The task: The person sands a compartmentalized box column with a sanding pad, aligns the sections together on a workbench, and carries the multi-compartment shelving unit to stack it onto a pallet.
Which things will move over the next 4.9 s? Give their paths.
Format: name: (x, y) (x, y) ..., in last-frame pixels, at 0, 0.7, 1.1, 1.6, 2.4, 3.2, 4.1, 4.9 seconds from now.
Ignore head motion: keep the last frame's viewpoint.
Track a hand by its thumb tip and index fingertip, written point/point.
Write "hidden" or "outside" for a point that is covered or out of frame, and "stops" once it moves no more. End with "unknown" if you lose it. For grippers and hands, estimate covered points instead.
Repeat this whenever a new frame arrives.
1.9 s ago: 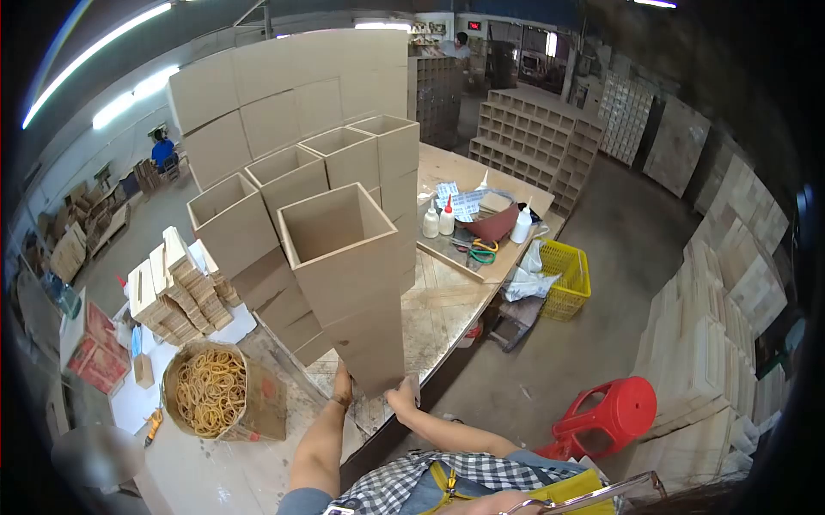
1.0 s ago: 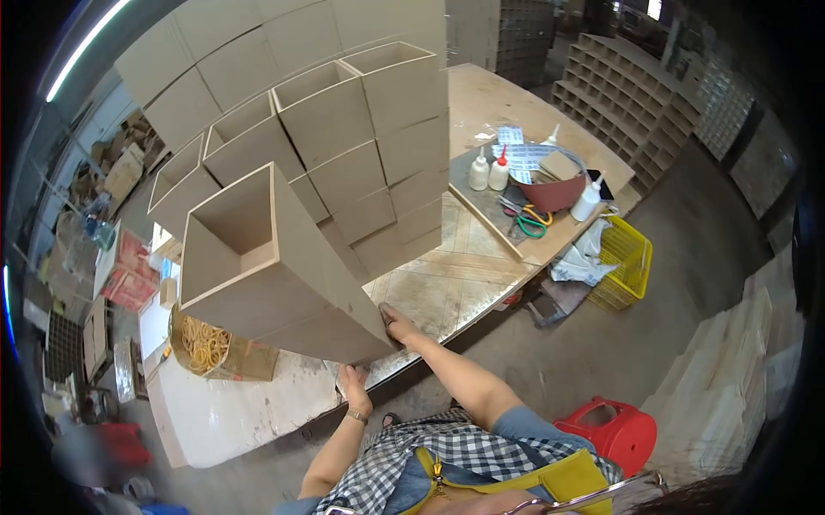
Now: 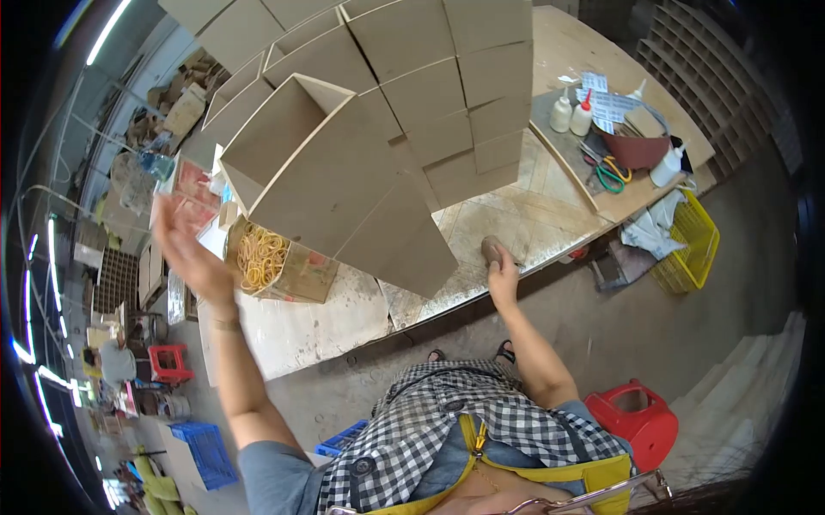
open-top fiberboard box: (297, 161) (311, 161) (311, 159) (329, 149) (328, 151) (331, 141) (312, 149) (287, 273)
open-top fiberboard box: (361, 212) (366, 213) (370, 216) (363, 213) (358, 220) (330, 228) (361, 209) (329, 231)
open-top fiberboard box: (434, 277) (427, 280) (437, 276) (431, 279) (422, 282) (417, 285) (429, 275) (429, 275)
reddish-brown sanding pad: (492, 250) (459, 234) (465, 259) (458, 196) (455, 217) (446, 149) (529, 206) (576, 189)
left hand: (173, 233)/(161, 199) (302, 146)/(334, 81) (308, 140)/(338, 81) (307, 127)/(328, 74) (303, 129)/(325, 77) (302, 130)/(316, 77) (290, 113)/(287, 85) (267, 285)/(275, 281)
right hand: (496, 262)/(497, 243) (445, 258)/(459, 227) (452, 273)/(465, 247) (417, 233)/(438, 194) (435, 245)/(448, 208) (408, 195)/(417, 140) (541, 215)/(540, 194) (373, 230)/(341, 213)

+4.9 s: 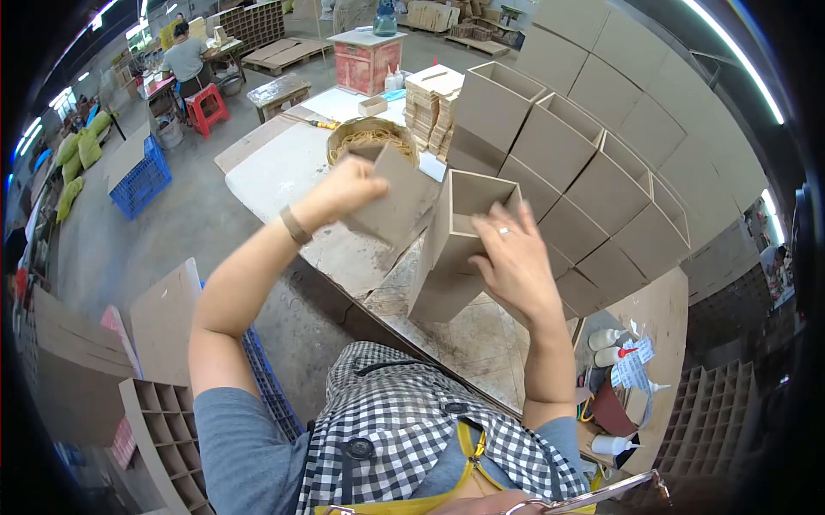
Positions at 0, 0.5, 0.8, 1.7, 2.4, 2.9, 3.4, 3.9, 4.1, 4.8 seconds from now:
open-top fiberboard box: (384, 193) (389, 229) (359, 205) (342, 238) (374, 264) (344, 271) (249, 454) (267, 508) (271, 507) (262, 504)
open-top fiberboard box: (477, 225) (532, 269) (538, 301) (541, 340) (526, 356) (517, 353) (343, 318) (219, 381) (212, 391) (216, 392)
open-top fiberboard box: (454, 273) (454, 273) (423, 240) (386, 265) (416, 290) (390, 296) (276, 427) (261, 477) stops
open-top fiberboard box: (442, 296) (442, 296) (442, 296) (500, 316) (491, 339) (479, 343) (327, 356) (241, 407) (236, 415) (239, 417)
open-top fiberboard box: (433, 313) (433, 313) (433, 313) (433, 313) (455, 312) (436, 316) (298, 394) (246, 444) (245, 448) (246, 451)
reddish-brown sanding pad: (554, 384) (574, 401) (574, 401) (574, 401) (574, 401) (574, 401) hidden hidden hidden hidden
left hand: (387, 186)/(390, 191) (434, 233)/(420, 242) (390, 220)/(385, 218) (367, 252)/(364, 248) (398, 285)/(393, 278) (374, 277)/(371, 271) (258, 437)/(259, 441) (256, 490)/(261, 491) (259, 490)/(264, 491) (252, 489)/(253, 490)
right hand: (481, 252)/(484, 225) (506, 273)/(513, 275) (519, 298)/(527, 298) (520, 328)/(526, 329) (500, 343)/(511, 345) (492, 338)/(508, 336) (328, 342)/(333, 332) (229, 398)/(230, 391) (224, 407)/(221, 399) (230, 408)/(231, 402)

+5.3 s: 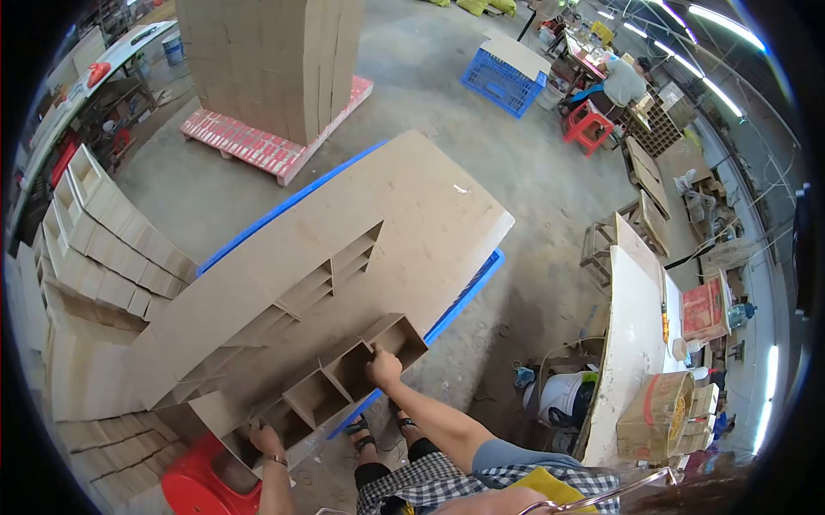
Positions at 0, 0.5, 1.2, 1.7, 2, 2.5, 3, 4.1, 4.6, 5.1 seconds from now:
open-top fiberboard box: (235, 433) (258, 428) (253, 446) (259, 435) (260, 451) (144, 467) (123, 364) (120, 364) (128, 360) (127, 361)
open-top fiberboard box: (397, 341) (384, 313) (387, 311) (386, 321) (403, 331) (407, 233) (349, 169) (349, 176) (354, 172) (347, 178)
open-top fiberboard box: (280, 420) (302, 383) (284, 413) (291, 410) (293, 425) (178, 430) (163, 320) (161, 321) (170, 318) (169, 315)
open-top fiberboard box: (353, 368) (361, 332) (356, 347) (359, 352) (374, 361) (328, 289) (288, 211) (291, 215) (304, 205) (297, 208)
open-top fiberboard box: (316, 394) (336, 354) (318, 381) (322, 381) (332, 395) (232, 379) (212, 271) (213, 271) (226, 266) (221, 267)
left hand: (262, 421)/(258, 415) (283, 424)/(282, 422) (283, 429)/(285, 433) (277, 418)/(276, 423) (284, 436)/(286, 442) (182, 472)/(173, 459) (157, 360)/(148, 349) (153, 363)/(148, 353) (163, 363)/(156, 354) (164, 364)/(160, 355)
right hand: (373, 361)/(372, 348) (366, 346)/(365, 342) (379, 342)/(377, 338) (367, 337)/(372, 335) (388, 354)/(393, 349) (369, 307)/(360, 287) (315, 218)/(305, 216) (314, 225)/(311, 222) (322, 227)/(315, 214) (316, 230)/(310, 217)

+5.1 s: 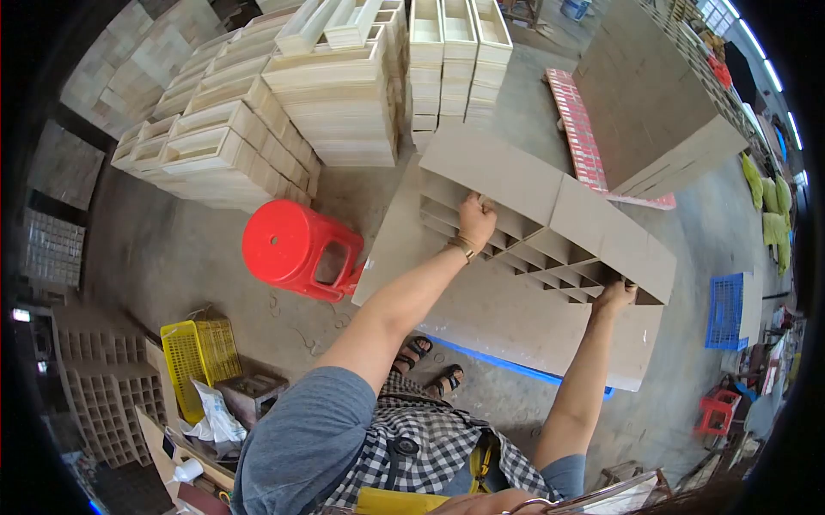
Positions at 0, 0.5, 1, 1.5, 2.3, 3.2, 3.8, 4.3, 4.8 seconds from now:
left hand: (485, 202)/(486, 195) (475, 219)/(460, 196) (415, 178)/(417, 174) (434, 188)/(435, 192) (404, 351)/(401, 351) unknown
right hand: (619, 271)/(624, 263) (618, 279)/(623, 272) (625, 307)/(644, 292) (621, 299)/(641, 291) (437, 463)/(438, 459) (387, 480)/(387, 477) (378, 493)/(376, 490) (365, 484)/(361, 481) (351, 483)/(350, 476)

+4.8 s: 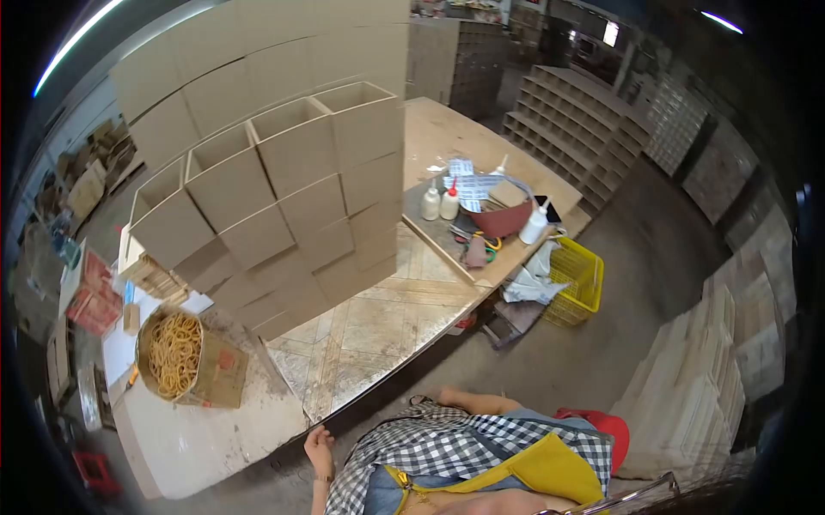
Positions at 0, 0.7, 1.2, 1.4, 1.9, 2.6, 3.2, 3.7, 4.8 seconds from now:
left hand: (322, 434)/(324, 429) (345, 382)/(347, 375) (365, 363)/(366, 356) (364, 367)/(365, 360) (349, 364)/(352, 359) (350, 367)/(353, 363) (310, 354)/(310, 349) (214, 332)/(201, 325) (184, 264)/(175, 260)
right hand: (435, 400)/(437, 399) (453, 384)/(459, 381) (480, 378)/(480, 379) (479, 377)/(479, 379) (459, 386)/(461, 388) (456, 398)/(460, 398) (459, 395)/(461, 396) (444, 362)/(442, 361) (379, 164)/(392, 135)

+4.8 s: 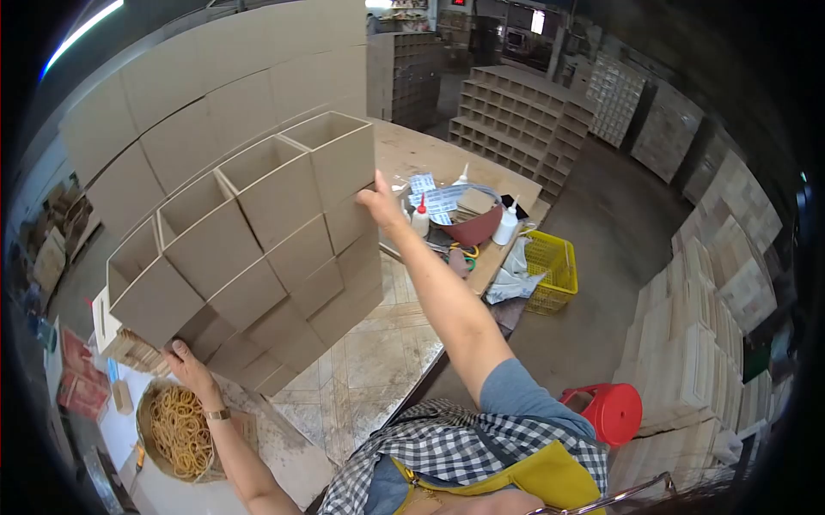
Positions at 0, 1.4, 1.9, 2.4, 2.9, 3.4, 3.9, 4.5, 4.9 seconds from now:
left hand: (175, 340)/(162, 336) (175, 326)/(157, 324) (170, 328)/(155, 325) (170, 327)/(157, 325) (241, 415)/(219, 412) (449, 506)/(443, 511) (520, 468)/(519, 465) outside (372, 453)/(365, 450)
right hand: (359, 197)/(365, 165) (338, 197)/(356, 174) (338, 202)/(353, 172) (355, 193)/(384, 172) (346, 297)/(341, 280) (375, 386)/(366, 384) (404, 452)/(397, 456) (430, 415)/(423, 415) (413, 389)/(409, 392)

